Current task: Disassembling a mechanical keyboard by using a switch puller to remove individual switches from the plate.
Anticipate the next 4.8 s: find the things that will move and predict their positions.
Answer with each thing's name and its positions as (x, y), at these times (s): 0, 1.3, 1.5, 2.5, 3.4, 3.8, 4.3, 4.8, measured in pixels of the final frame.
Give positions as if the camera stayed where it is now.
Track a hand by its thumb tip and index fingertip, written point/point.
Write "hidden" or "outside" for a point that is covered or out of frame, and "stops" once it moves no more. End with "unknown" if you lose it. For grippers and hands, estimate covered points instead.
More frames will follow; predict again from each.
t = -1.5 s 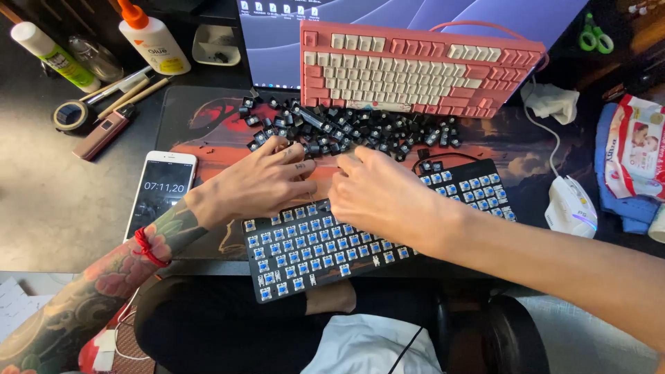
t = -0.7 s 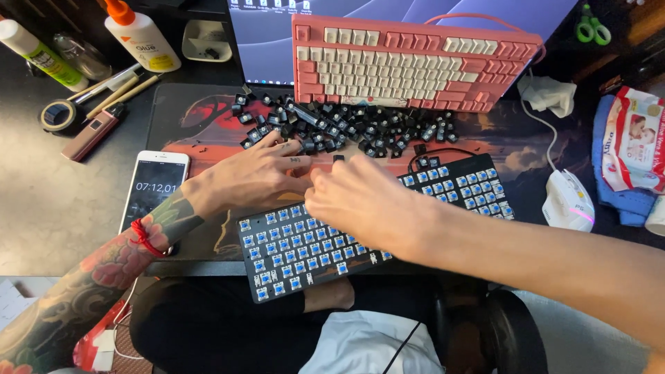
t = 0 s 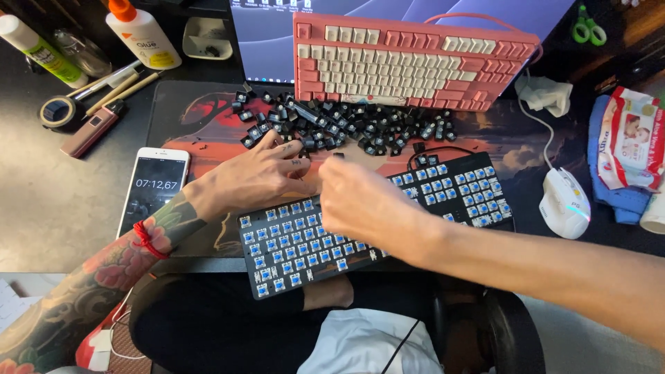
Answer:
left hand: (296, 192)/(298, 192) (298, 197)/(298, 194) (299, 194)/(285, 189) (301, 189)/(309, 188) (294, 183)/(280, 191) (296, 184)/(291, 192) (296, 185)/(281, 193) (287, 178)/(291, 189)
right hand: (356, 196)/(360, 202) (346, 188)/(347, 193) (340, 202)/(332, 203) (361, 178)/(351, 181) (339, 200)/(331, 199) (288, 212)/(313, 177) (336, 185)/(315, 185) (348, 189)/(308, 183)

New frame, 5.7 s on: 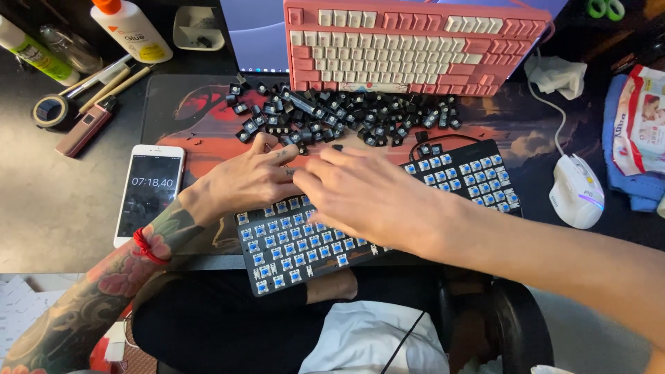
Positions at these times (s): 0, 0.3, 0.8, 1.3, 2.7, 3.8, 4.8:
black-handled screwdriver: hidden hidden hidden hidden (404, 156) (519, 170) (519, 170)
left hand: (290, 180)/(286, 187) (291, 172)/(293, 186) (284, 177)/(274, 192) (290, 173)/(292, 190) (304, 195)/(312, 181) (299, 186)/(295, 186) (319, 200)/(299, 200)
right hand: (313, 222)/(312, 184) (343, 189)/(295, 173) (331, 182)/(301, 178) (345, 187)/(313, 184) (405, 166)/(413, 153) (569, 196)/(580, 167) (565, 202)/(576, 171)

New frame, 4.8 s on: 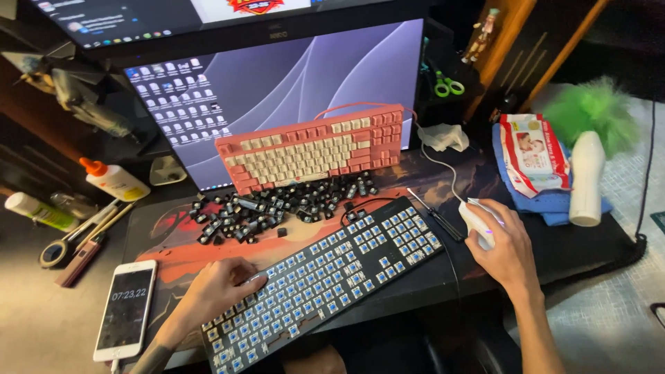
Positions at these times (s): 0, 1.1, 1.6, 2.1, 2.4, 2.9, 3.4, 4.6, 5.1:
left hand: (266, 279)/(251, 283) (247, 215)/(259, 186) (248, 211)/(258, 186) (252, 206)/(258, 188) (253, 205)/(257, 188) (251, 206)/(258, 189) (252, 206)/(258, 189) (251, 209)/(267, 198) (254, 211)/(268, 195)
right hand: (474, 233)/(469, 206) (296, 187)/(287, 163) (310, 194)/(297, 169) (312, 194)/(313, 184) (312, 197)/(316, 185) (315, 196)/(309, 181) (316, 193)/(315, 179) (310, 196)/(312, 185) (292, 188)/(291, 159)

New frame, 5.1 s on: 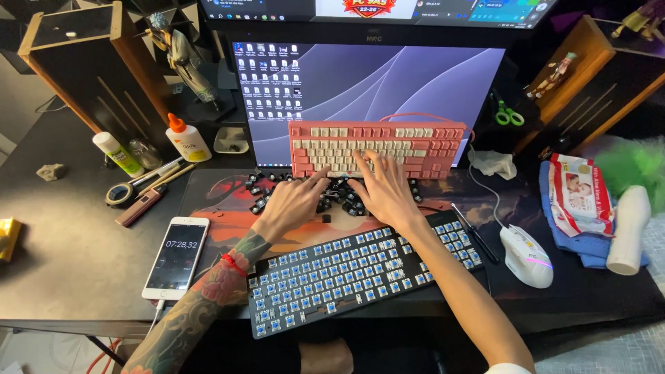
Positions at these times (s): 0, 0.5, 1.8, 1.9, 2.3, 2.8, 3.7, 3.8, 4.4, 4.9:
black-handled screwdriver: (475, 234) (475, 234) (475, 234) (475, 234) (475, 234) (475, 234) (364, 236) (347, 237) (342, 231) (343, 205)
left hand: (310, 194)/(325, 182) (305, 188)/(315, 177) (305, 190)/(315, 178) (304, 187)/(314, 176) (300, 189)/(310, 178) (291, 206)/(297, 191) (284, 259)/(283, 256) (288, 257)/(286, 256) (292, 251)/(292, 245) (313, 323)/(301, 288)
right hand: (350, 180)/(354, 154) (372, 191)/(372, 180) (363, 182)/(358, 163) (364, 182)/(360, 163) (386, 185)/(388, 162) (483, 248)/(487, 242) (347, 238)/(352, 236) (340, 245)/(334, 245) (341, 228)/(344, 222) (364, 219)/(377, 216)

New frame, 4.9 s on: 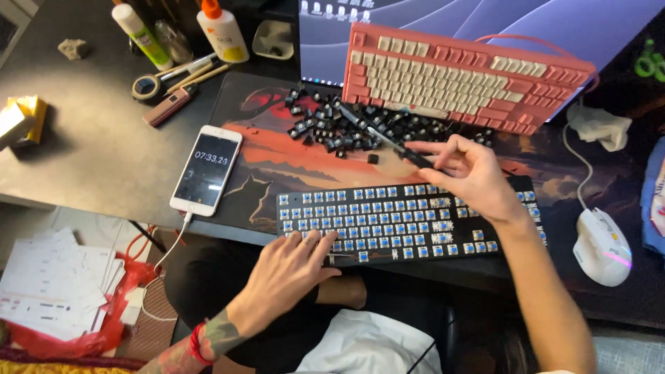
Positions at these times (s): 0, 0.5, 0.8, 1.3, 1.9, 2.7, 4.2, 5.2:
black keyboard with exposed blue switches: (409, 222) (388, 209) (377, 216) (373, 219) (373, 216) stops
black-handled screwdriver: (401, 149) (412, 158) (411, 170) (402, 169) (368, 143) (352, 144) hidden hidden
left hand: (339, 269)/(333, 232) (307, 246)/(307, 214) (294, 233)/(296, 205) (305, 229)/(306, 195) (314, 194)/(310, 194) (309, 205)/(308, 195) (295, 213)/(311, 194) (294, 213)/(312, 190)
right hand: (424, 172)/(443, 171) (430, 172)/(421, 155) (423, 178)/(410, 159) (413, 179)/(405, 155) (363, 142)/(364, 142) (346, 143)/(348, 145) (324, 156)/(315, 142) (330, 153)/(330, 141)

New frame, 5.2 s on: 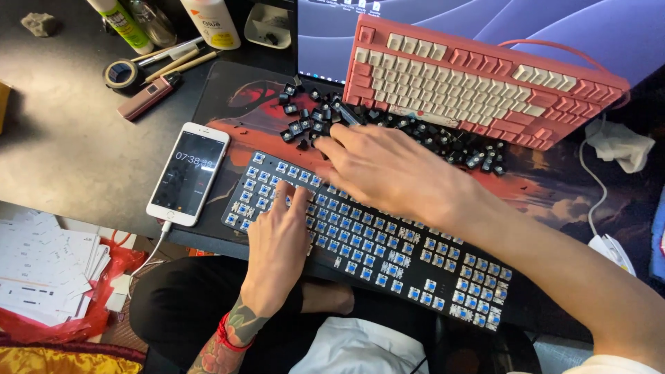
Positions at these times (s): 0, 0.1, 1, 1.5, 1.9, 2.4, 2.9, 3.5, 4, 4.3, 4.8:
left hand: (286, 225)/(307, 201) (291, 221)/(302, 199) (295, 220)/(302, 201) (297, 227)/(303, 202) (297, 223)/(303, 200) stops
right hand: (327, 169)/(329, 152) (361, 164)/(311, 134) (359, 179)/(321, 174) (316, 180)/(298, 138) (366, 161)/(288, 132) (348, 188)/(272, 145) (305, 195)/(293, 146) (326, 176)/(323, 154) (329, 187)/(336, 167) (344, 173)/(335, 154) (316, 171)/(347, 171)

